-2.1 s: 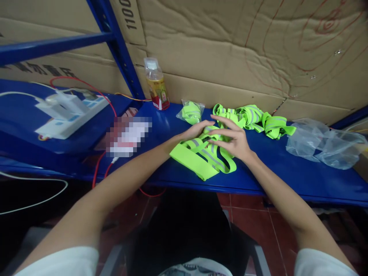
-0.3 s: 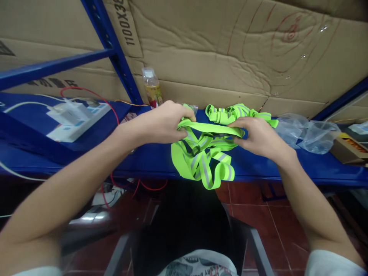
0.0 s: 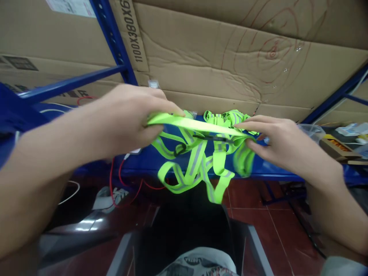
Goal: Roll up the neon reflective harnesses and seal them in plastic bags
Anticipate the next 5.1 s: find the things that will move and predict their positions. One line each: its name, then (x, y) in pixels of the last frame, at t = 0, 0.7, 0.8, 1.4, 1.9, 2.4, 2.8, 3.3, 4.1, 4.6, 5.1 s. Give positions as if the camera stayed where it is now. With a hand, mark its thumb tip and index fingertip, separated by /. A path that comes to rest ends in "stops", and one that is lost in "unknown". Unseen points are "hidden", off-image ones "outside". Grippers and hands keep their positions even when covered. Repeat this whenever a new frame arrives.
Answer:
neon reflective harness: (201, 146) (206, 146) (205, 144) (207, 144) (222, 129) (203, 142) (199, 141) (205, 153) (202, 153) (204, 155) (205, 157)
left hand: (167, 127)/(183, 115) (180, 117)/(177, 115) (190, 115)/(186, 116) (193, 135)/(199, 122) (172, 119)/(168, 113) (173, 120)/(165, 120) (172, 110)/(168, 99) (214, 140)/(212, 140) (196, 134)/(196, 135) (194, 144)/(198, 132) (199, 145)/(202, 144)
right hand: (245, 141)/(233, 131) (240, 140)/(254, 138) (221, 131)/(237, 132) (228, 137)/(226, 130) (283, 116)/(282, 126) (233, 133)/(243, 133) (232, 122)/(245, 118) (217, 122)/(218, 118) (203, 129)/(205, 124) (208, 140)/(207, 136) (214, 137)/(215, 136)

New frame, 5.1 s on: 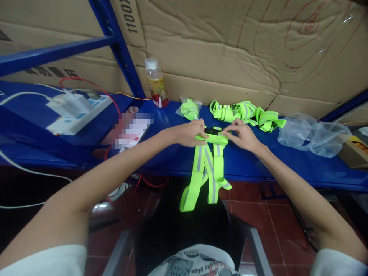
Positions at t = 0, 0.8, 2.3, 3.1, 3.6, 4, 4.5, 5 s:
neon reflective harness: (209, 156) (210, 156) (210, 139) (212, 147) (217, 145) (236, 142) (280, 162) (343, 179)
left hand: (203, 142)/(207, 141) (204, 151)/(207, 146) (198, 139)/(202, 129) (206, 143)/(206, 136) (207, 149)/(210, 138) (230, 145)/(233, 136) (312, 121)/(305, 123) unknown
right hand: (222, 134)/(222, 133) (218, 150)/(219, 137) (218, 142)/(219, 132) (224, 158)/(217, 151) (226, 158)/(227, 134) (234, 148)/(235, 134) (281, 167)/(280, 159) (330, 182)/(337, 177)

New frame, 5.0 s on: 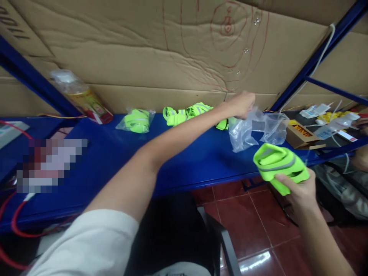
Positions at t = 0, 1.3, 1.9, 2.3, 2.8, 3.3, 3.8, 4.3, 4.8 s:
neon reflective harness: (279, 167) (192, 155) (189, 149) (187, 148) (187, 147) (185, 144) (176, 141) (172, 143) (166, 139)
clear plastic bag: hidden (152, 137) (160, 132) (155, 133) (150, 130) (146, 124) (155, 129) (160, 133) (158, 132)
right hand: (270, 173)/(276, 166) (184, 159)/(191, 151) (183, 150)/(189, 149) (183, 152)/(187, 144) (179, 151)/(187, 147) (175, 142)/(183, 141) (179, 146)/(182, 142) (176, 149)/(180, 144) (181, 148)/(185, 154)

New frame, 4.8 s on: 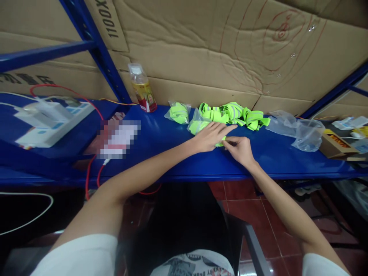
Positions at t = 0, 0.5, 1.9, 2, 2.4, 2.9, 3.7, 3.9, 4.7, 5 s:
neon reflective harness: (208, 130) (213, 118) (196, 133) (196, 132) (198, 129) (198, 129) (196, 140) (198, 145) stops
clear plastic bag: (200, 124) (207, 118) (195, 133) (195, 132) (197, 128) (198, 128) (195, 139) (197, 143) stops
left hand: (220, 140)/(235, 127) (221, 124)/(222, 95) (200, 124)/(198, 119) (200, 118)/(197, 115) (198, 111)/(191, 95) (202, 101)/(199, 109) (201, 114)/(200, 118) (203, 119)/(200, 120) (204, 122)/(202, 123) (202, 122)/(199, 123)
right hand: (222, 140)/(223, 146) (226, 128)/(221, 117) (201, 132)/(196, 129) (201, 128)/(196, 124) (208, 119)/(209, 111) (210, 119)/(212, 118) (211, 114)/(207, 114) (205, 125)/(205, 126) (202, 128)/(204, 128) (202, 126)/(202, 128)

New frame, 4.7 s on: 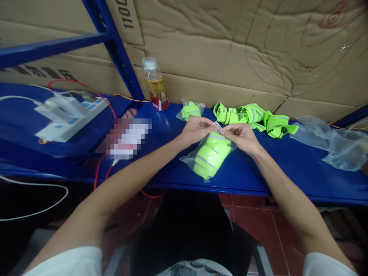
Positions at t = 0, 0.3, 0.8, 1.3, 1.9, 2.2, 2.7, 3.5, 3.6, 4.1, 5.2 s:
neon reflective harness: (212, 156) (212, 155) (211, 144) (219, 151) (218, 153) (220, 153) (223, 153) (224, 154) (224, 154) (226, 152) (228, 155)
clear plastic bag: (210, 154) (210, 154) (210, 144) (217, 151) (217, 153) (219, 153) (222, 153) (224, 155) (224, 155) (225, 154) (227, 156)
left hand: (220, 127)/(217, 128) (219, 127)/(215, 128) (213, 119)/(205, 120) (218, 128)/(217, 130) (213, 132)/(212, 132) (217, 130)/(215, 133) (218, 130)/(216, 134) (220, 131)/(218, 134) (219, 130)/(217, 134) (219, 132)/(217, 133) (217, 134)/(212, 138)
right hand: (218, 134)/(219, 133) (218, 132)/(218, 133) (225, 126)/(224, 131) (224, 125)/(225, 127) (222, 129)/(222, 129) (221, 126)/(221, 128) (221, 127)/(222, 128) (219, 129)/(219, 129) stops

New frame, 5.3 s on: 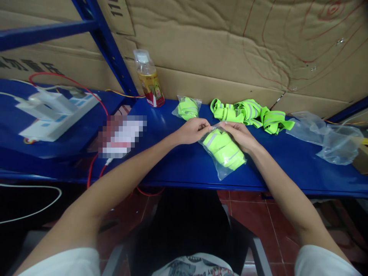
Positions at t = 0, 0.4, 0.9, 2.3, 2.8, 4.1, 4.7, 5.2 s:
neon reflective harness: (224, 150) (223, 151) (222, 151) (208, 96) (207, 102) stops
clear plastic bag: (223, 151) (222, 151) (221, 151) (208, 96) (207, 102) stops
neon reflective harness: (223, 111) (223, 111) (223, 111) (223, 111) (223, 111) (231, 130) (229, 132) (229, 134)
left hand: (213, 130)/(209, 134) (216, 127)/(206, 134) (213, 126)/(204, 134) (197, 92)/(198, 99) (201, 120)/(208, 114) (200, 123)/(208, 110) (216, 123)/(220, 122) (203, 121)/(195, 128)
right hand: (217, 126)/(215, 128) (214, 141)/(210, 128) (213, 141)/(211, 127) (212, 97)/(211, 103) (269, 101)/(268, 98) (238, 118)/(237, 129) (233, 128)/(234, 123) (225, 124)/(222, 122)

